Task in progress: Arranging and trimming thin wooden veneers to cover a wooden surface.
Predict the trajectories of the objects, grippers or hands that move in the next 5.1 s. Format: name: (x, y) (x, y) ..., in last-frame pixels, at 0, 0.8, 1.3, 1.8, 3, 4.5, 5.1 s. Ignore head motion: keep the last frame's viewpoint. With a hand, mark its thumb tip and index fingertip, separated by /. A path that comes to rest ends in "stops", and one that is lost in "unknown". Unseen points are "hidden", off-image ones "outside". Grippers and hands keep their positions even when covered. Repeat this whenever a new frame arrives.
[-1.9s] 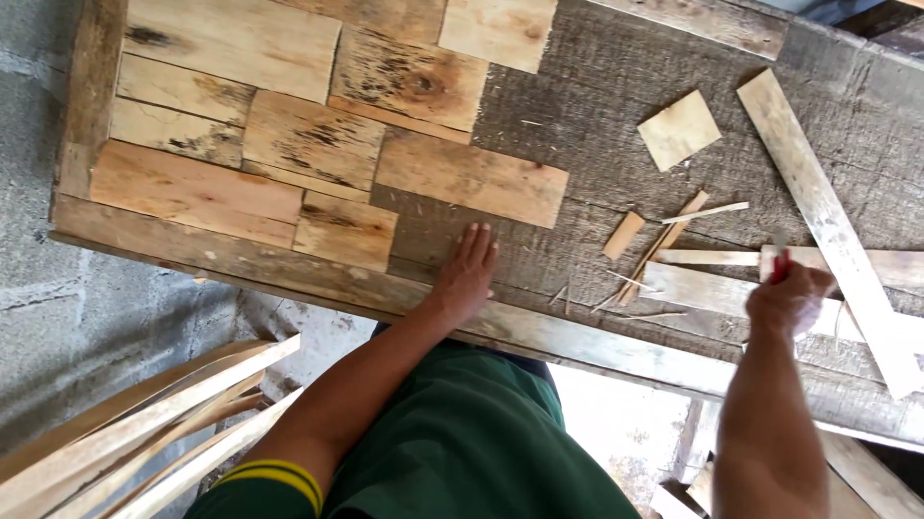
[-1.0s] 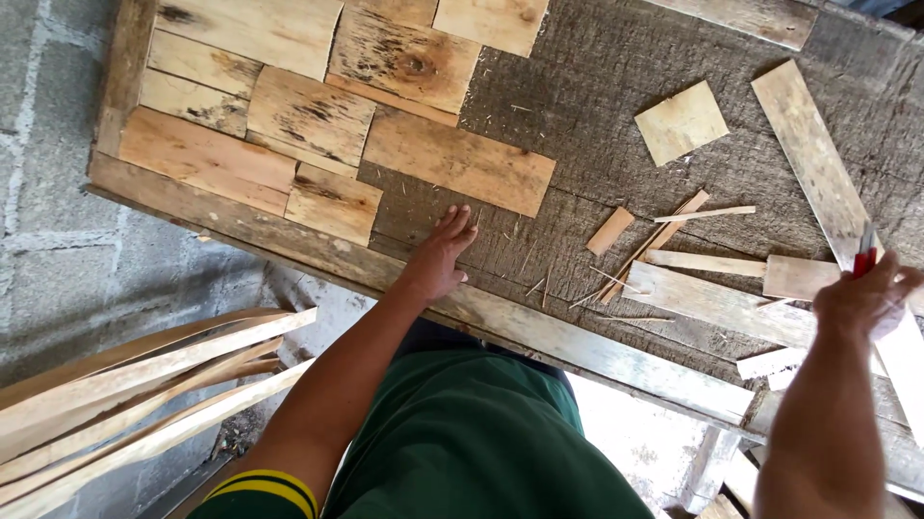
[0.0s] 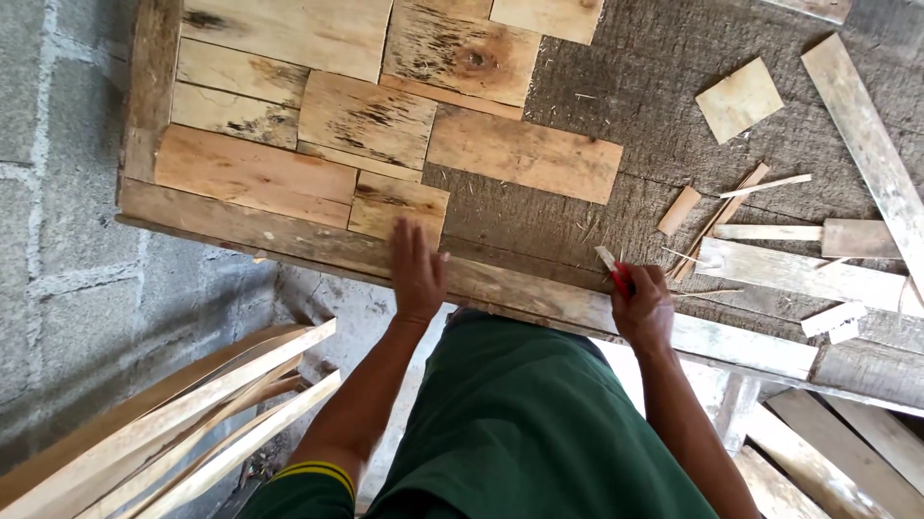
red utility knife: (621, 277) (603, 276) (713, 279) (816, 227) (759, 273) outside outside
left hand: (446, 252)/(420, 222) (439, 251)/(414, 217) (454, 257)/(435, 224) (585, 289)/(592, 248) (595, 301)/(598, 264) (704, 295)/(745, 269) (719, 300)/(754, 274)
right hand: (622, 279)/(625, 269) (598, 278)/(607, 273) (711, 279)/(715, 275) (818, 230)/(836, 207) (740, 300)/(763, 236) outside outside

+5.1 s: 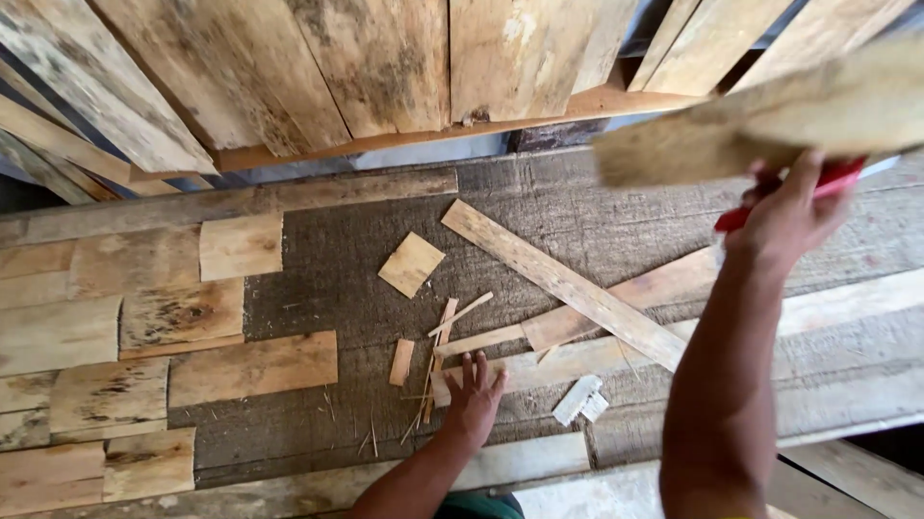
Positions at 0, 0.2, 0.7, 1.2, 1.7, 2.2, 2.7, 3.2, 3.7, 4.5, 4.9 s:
red utility knife: (794, 196) (703, 303) (563, 400) (504, 421) (495, 434) (484, 438) (488, 427) (462, 386) (461, 384) (458, 375) (466, 374)
long wide pale veneer strip with dark stains: (794, 118) (714, 235) (534, 344) (444, 377) (424, 392) (416, 396) (395, 382) (357, 354) (345, 353) (353, 349) (362, 352)
left hand: (486, 401)/(505, 366) (479, 409)/(503, 367) (373, 350)/(379, 338) (307, 403)/(306, 388) (293, 404)/(293, 391) (288, 402)/(287, 392) (256, 398)/(254, 387) (219, 377)/(213, 372) (208, 382)/(201, 375) (300, 385)/(293, 346) (308, 380)/(305, 347)
right hand: (821, 149)/(824, 145) (728, 270)/(716, 274) (569, 365)/(563, 372) (509, 391)/(503, 394) (495, 401)/(493, 405) (485, 406)/(483, 408) (492, 392)/(484, 398) (462, 359)/(456, 365) (461, 356)/(456, 363) (458, 347)/(452, 356) (465, 345)/(460, 354)

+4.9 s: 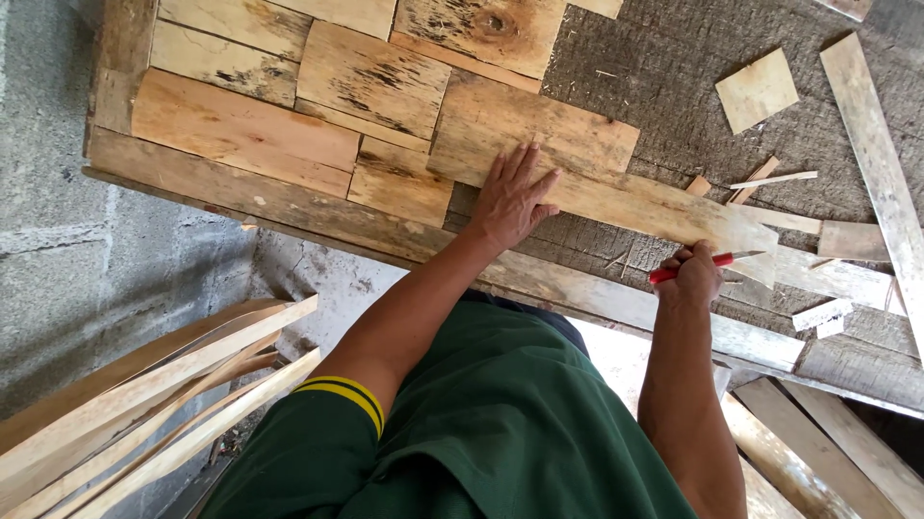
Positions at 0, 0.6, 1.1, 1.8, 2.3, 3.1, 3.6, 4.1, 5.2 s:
red utility knife: (693, 267) (684, 281) (641, 211) (638, 209) (641, 202) (638, 193) (638, 193) (636, 195) (655, 214)
left hand: (559, 208)/(558, 165) (556, 215)/(546, 160) (555, 217)/(549, 163) (551, 196)/(538, 165) (534, 224)/(531, 164) (528, 208)/(533, 150) (529, 211)/(531, 147) (529, 215)/(523, 162) (535, 185)/(519, 161)
right hand: (708, 237)/(698, 245) (705, 250)/(691, 262) (612, 238)/(647, 176) (616, 244)/(635, 181) (619, 237)/(630, 182) (618, 229)/(624, 172) (613, 232)/(619, 173) (612, 232)/(624, 173) (631, 248)/(663, 179)

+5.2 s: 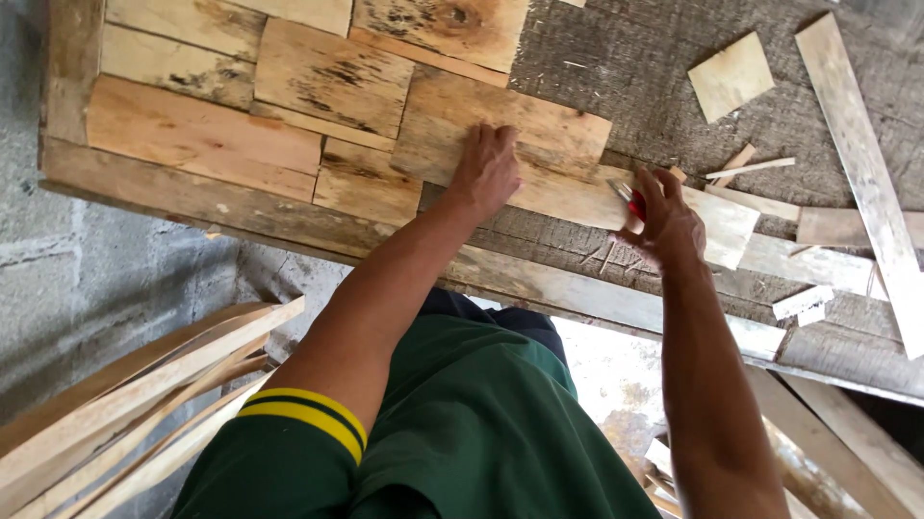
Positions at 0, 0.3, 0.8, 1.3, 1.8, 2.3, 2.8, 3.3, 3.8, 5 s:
red utility knife: (635, 205) (631, 202) (637, 207) (615, 188) (614, 188) (619, 189) (590, 198) (587, 189) stops
left hand: (513, 181)/(495, 158) (517, 187)/(496, 148) (516, 186)/(493, 150) (518, 187)/(497, 143) (531, 184)/(541, 173) (529, 210)/(573, 186) (523, 215)/(569, 189) (518, 211)/(573, 189) (528, 214)/(572, 188) (529, 205)/(569, 186)
right hand: (613, 240)/(641, 169) (612, 243)/(635, 169) (603, 234)/(642, 185) (587, 191)/(607, 196) (589, 189)/(610, 194) (592, 193)/(612, 198) (581, 221)/(607, 191) (578, 233)/(602, 189) stops

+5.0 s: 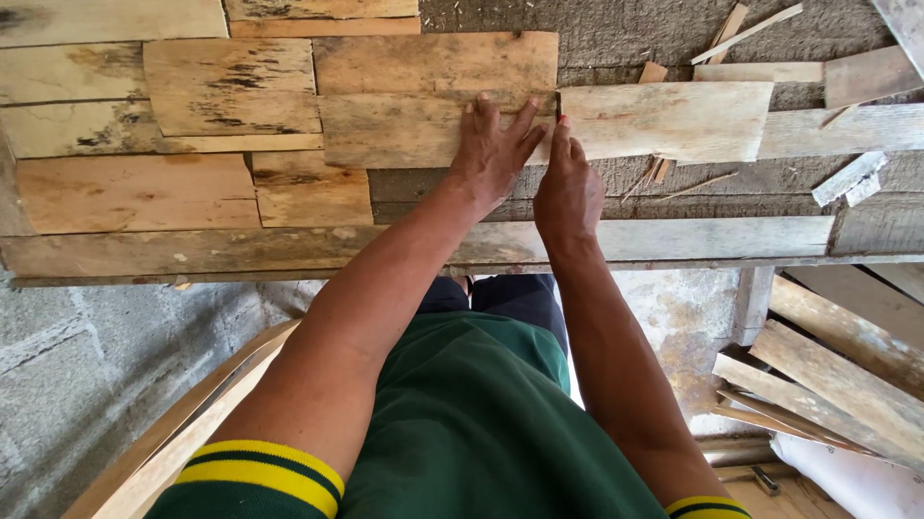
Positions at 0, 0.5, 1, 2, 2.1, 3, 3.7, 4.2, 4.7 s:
red utility knife: (562, 121) (559, 124) (560, 138) (558, 172) (557, 171) (565, 195) (559, 112) (556, 123) (557, 147)
left hand: (502, 156)/(541, 123) (504, 150)/(542, 122) (500, 155)/(542, 125) (508, 159)/(540, 124) (509, 159)/(539, 123) (514, 156)/(539, 121) (507, 150)/(539, 121) (520, 136)/(538, 104) (515, 148)/(538, 120)
right hand: (560, 174)/(571, 117) (559, 184)/(570, 122) (562, 195)/(568, 134) (558, 227)/(566, 169) (559, 229)/(567, 171) (564, 223)/(573, 179) (555, 157)/(568, 110) (564, 176)/(567, 121) (561, 197)/(565, 144)

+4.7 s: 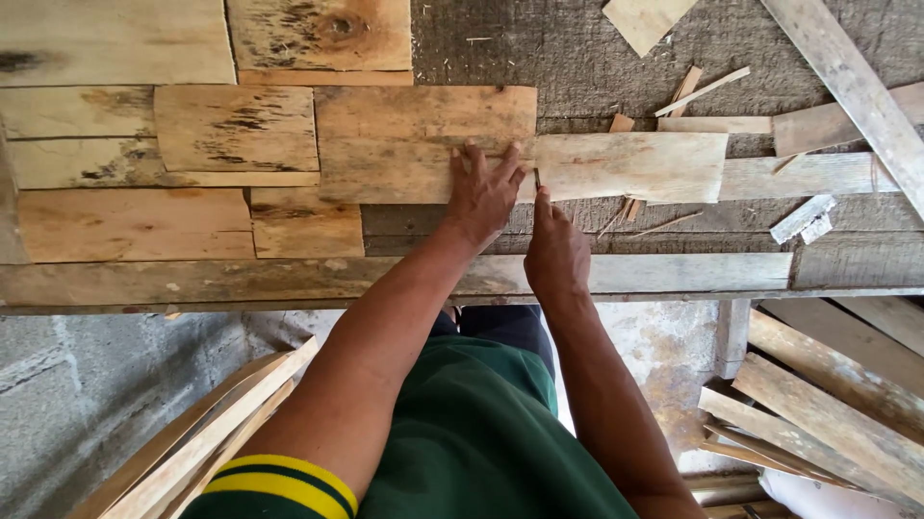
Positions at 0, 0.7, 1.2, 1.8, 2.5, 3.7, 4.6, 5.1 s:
red utility knife: (540, 189) (537, 231) (555, 220) (537, 160) (534, 181) (729, 156) (799, 187) (742, 161)
right hand: (544, 236)/(548, 186) (539, 277)/(541, 226) (552, 236)/(553, 215) (536, 193)/(542, 155) (538, 221)/(541, 176) (705, 181)/(730, 178) (758, 207)/(790, 204) (713, 183)/(738, 157)

